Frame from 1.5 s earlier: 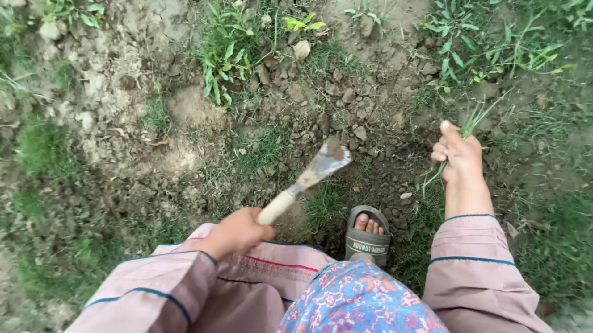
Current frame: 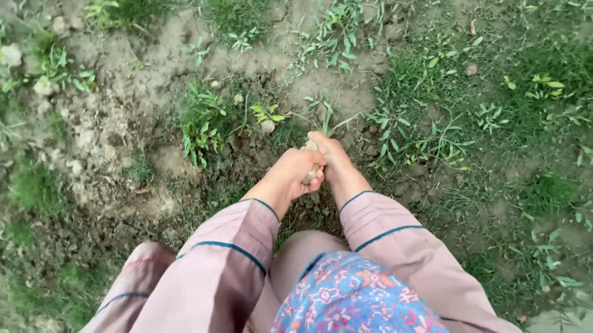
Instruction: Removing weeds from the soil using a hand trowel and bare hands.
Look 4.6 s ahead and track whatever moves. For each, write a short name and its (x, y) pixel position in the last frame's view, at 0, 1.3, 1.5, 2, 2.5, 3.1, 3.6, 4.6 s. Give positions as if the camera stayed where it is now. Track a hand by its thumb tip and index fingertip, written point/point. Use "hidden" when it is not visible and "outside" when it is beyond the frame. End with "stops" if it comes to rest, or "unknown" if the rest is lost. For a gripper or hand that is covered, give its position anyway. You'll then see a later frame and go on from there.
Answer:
hand trowel with pale wooden handle: (311, 159) (334, 176) (338, 180) (348, 167) stops
bunch of green weeds: (327, 125) (347, 146) (350, 151) (360, 140) (420, 129) (380, 104) (378, 98) (389, 79)
left hand: (323, 161)/(321, 162) (347, 194)/(346, 186) (350, 198)/(350, 190) (361, 185)/(361, 181) (355, 190)/(349, 177) (359, 194)/(353, 178) (356, 197)/(350, 181) (354, 199)/(348, 181)
right hand: (313, 133)/(308, 149) (335, 154)/(331, 165) (340, 153)/(337, 162) (346, 145)/(341, 160) (403, 129)/(405, 130) (389, 113)/(386, 101) (396, 102)/(394, 99) (386, 94)/(383, 81)

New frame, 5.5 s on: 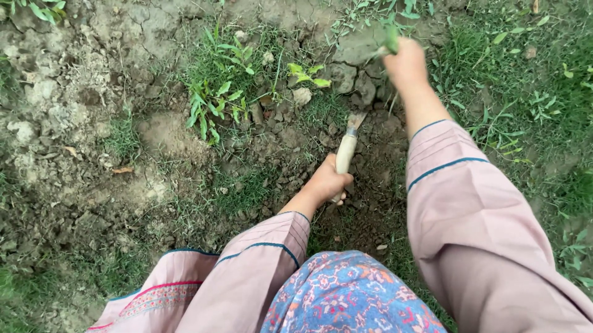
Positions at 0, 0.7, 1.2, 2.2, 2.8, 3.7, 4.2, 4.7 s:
hand trowel with pale wooden handle: (347, 148) (347, 146) (362, 148) (255, 170) (251, 176) stops
bunch of green weeds: (390, 43) (372, 75) (355, 94) (300, 103) (309, 95) (279, 96) (316, 69) (286, 84)
left hand: (351, 179)/(343, 163) (352, 176)/(345, 159) (374, 181)/(368, 178) (251, 219)/(248, 206) (250, 223)/(247, 208) (254, 225)/(252, 210) stops
right hand: (379, 51)/(379, 53) (371, 80)/(377, 76) (360, 102)/(370, 84) (305, 111)/(301, 94) (314, 105)/(311, 95) (293, 102)/(290, 94) (307, 86)/(300, 76) (289, 91)/(290, 82)

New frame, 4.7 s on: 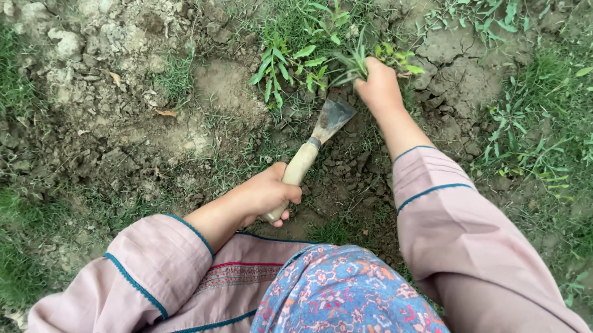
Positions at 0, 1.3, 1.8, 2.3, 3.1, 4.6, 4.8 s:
hand trowel with pale wooden handle: (309, 150) (186, 239) (174, 243) (201, 221) (244, 175) (264, 169) (267, 173)
bunch of green weeds: (354, 67) (306, 110) (265, 108) (287, 84) (257, 132) (280, 134) (282, 140)
left hand: (300, 198)/(297, 182) (187, 289)/(191, 269) (175, 292)/(182, 269) (205, 266)/(204, 248) (257, 186)/(256, 185) (274, 191)/(273, 181) (273, 191)/(275, 181)
right hand: (356, 74)/(359, 65) (291, 113)/(287, 112) (258, 119)/(259, 115) (274, 95)/(273, 80) (243, 147)/(240, 161) (270, 144)/(267, 154) (272, 145)/(270, 156)

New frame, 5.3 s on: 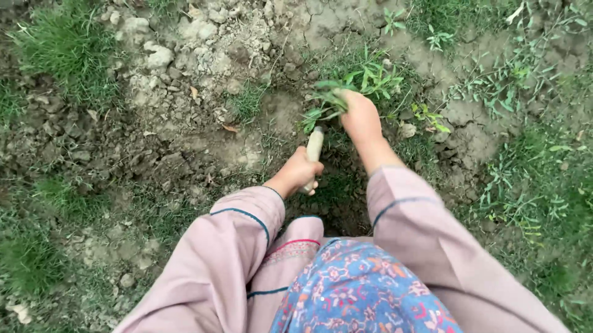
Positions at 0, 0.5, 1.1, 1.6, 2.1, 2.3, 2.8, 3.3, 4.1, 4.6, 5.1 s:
bunch of green weeds: (332, 100) (326, 103) (331, 106) (337, 107) (375, 113) (386, 126) (334, 97) (345, 98) (375, 124) (344, 87) (345, 81)
right hand: (343, 103)/(342, 89) (344, 103)/(344, 102) (339, 114)/(347, 106) (343, 116)/(351, 110) (364, 120)/(362, 118) (382, 115)/(377, 118) (327, 109)/(342, 108) (340, 107)/(346, 114) (361, 125)/(355, 123) (355, 81)/(347, 62) (359, 77)/(359, 74)

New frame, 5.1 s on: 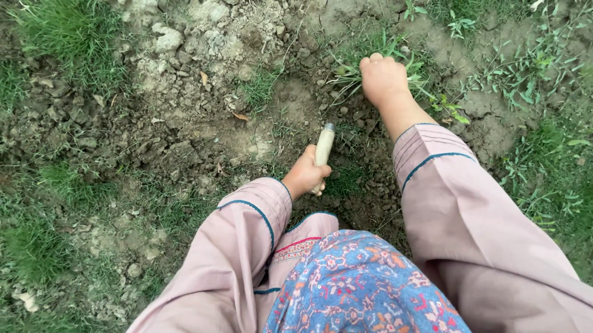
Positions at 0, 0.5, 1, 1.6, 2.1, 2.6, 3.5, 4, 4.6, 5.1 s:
hand trowel with pale wooden handle: (324, 146) (335, 127) (324, 136) (324, 139) (321, 142) stops
bunch of green weeds: (355, 77) (354, 68) (356, 71) (358, 68) (361, 67) (365, 66) (382, 55) (365, 57) (363, 69) (344, 101)
left hand: (329, 170)/(322, 156) (345, 149)/(339, 141) (329, 160)/(320, 145) (327, 162)/(320, 148) (324, 166)/(320, 152) (322, 172)/(318, 155) stops
right hand: (370, 73)/(370, 70) (365, 77)/(371, 68) (364, 82)/(372, 71) (366, 81)/(374, 69) (367, 79)/(376, 71) (370, 76)/(380, 69) (380, 65)/(389, 65) (363, 71)/(378, 64) (365, 79)/(374, 75) (357, 104)/(359, 102)

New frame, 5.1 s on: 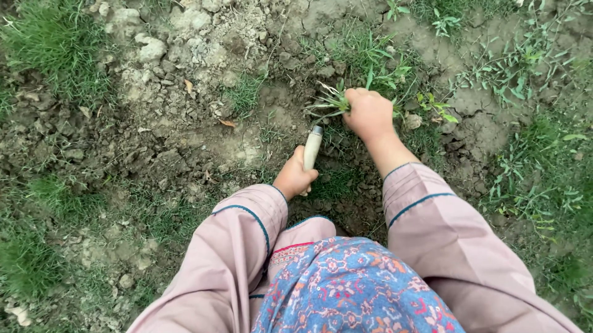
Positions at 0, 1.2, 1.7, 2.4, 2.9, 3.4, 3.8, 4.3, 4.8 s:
hand trowel with pale wooden handle: (312, 148) (310, 148) (307, 145) (321, 129) (275, 128) (297, 103) (333, 52) (333, 68) (276, 85)
bunch of green weeds: (335, 103) (356, 97) (375, 104) (324, 90) (379, 98) (407, 116) (407, 122) (412, 120) (432, 127)
left hand: (316, 173)/(310, 155) (314, 172)/(307, 155) (311, 170)/(305, 155) (330, 153)/(323, 146) (261, 180)/(258, 164) (285, 144)/(282, 138) (322, 119)/(319, 113) (311, 133)/(304, 127) (259, 138)/(254, 136)
right hand: (349, 105)/(351, 103) (343, 86)/(340, 90) (369, 85)/(364, 94) (319, 99)/(314, 98) (371, 94)/(364, 92) (402, 109)/(394, 115) (407, 115)/(400, 118) (409, 115)/(403, 116) (436, 108)/(432, 116)

